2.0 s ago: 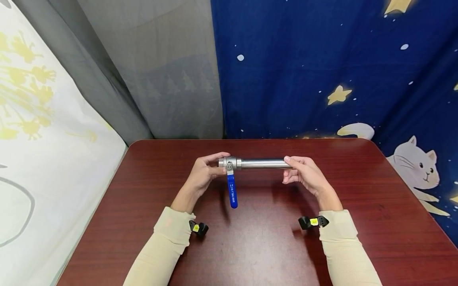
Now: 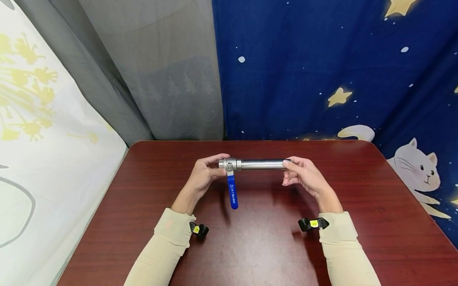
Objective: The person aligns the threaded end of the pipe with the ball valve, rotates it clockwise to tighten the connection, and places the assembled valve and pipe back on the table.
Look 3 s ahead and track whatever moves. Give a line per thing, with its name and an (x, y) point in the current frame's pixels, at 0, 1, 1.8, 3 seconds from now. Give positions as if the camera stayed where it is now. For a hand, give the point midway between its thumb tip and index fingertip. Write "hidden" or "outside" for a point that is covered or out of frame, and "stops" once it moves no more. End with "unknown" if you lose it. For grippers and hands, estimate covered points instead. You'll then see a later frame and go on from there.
steel ball valve with blue handle: (230, 167) (230, 166) (230, 169) (228, 177)
silver metal pipe: (266, 164) (267, 163) (265, 165) (260, 177)
left hand: (224, 165) (225, 165) (226, 169) (222, 177)
right hand: (279, 165) (277, 166) (277, 169) (272, 178)

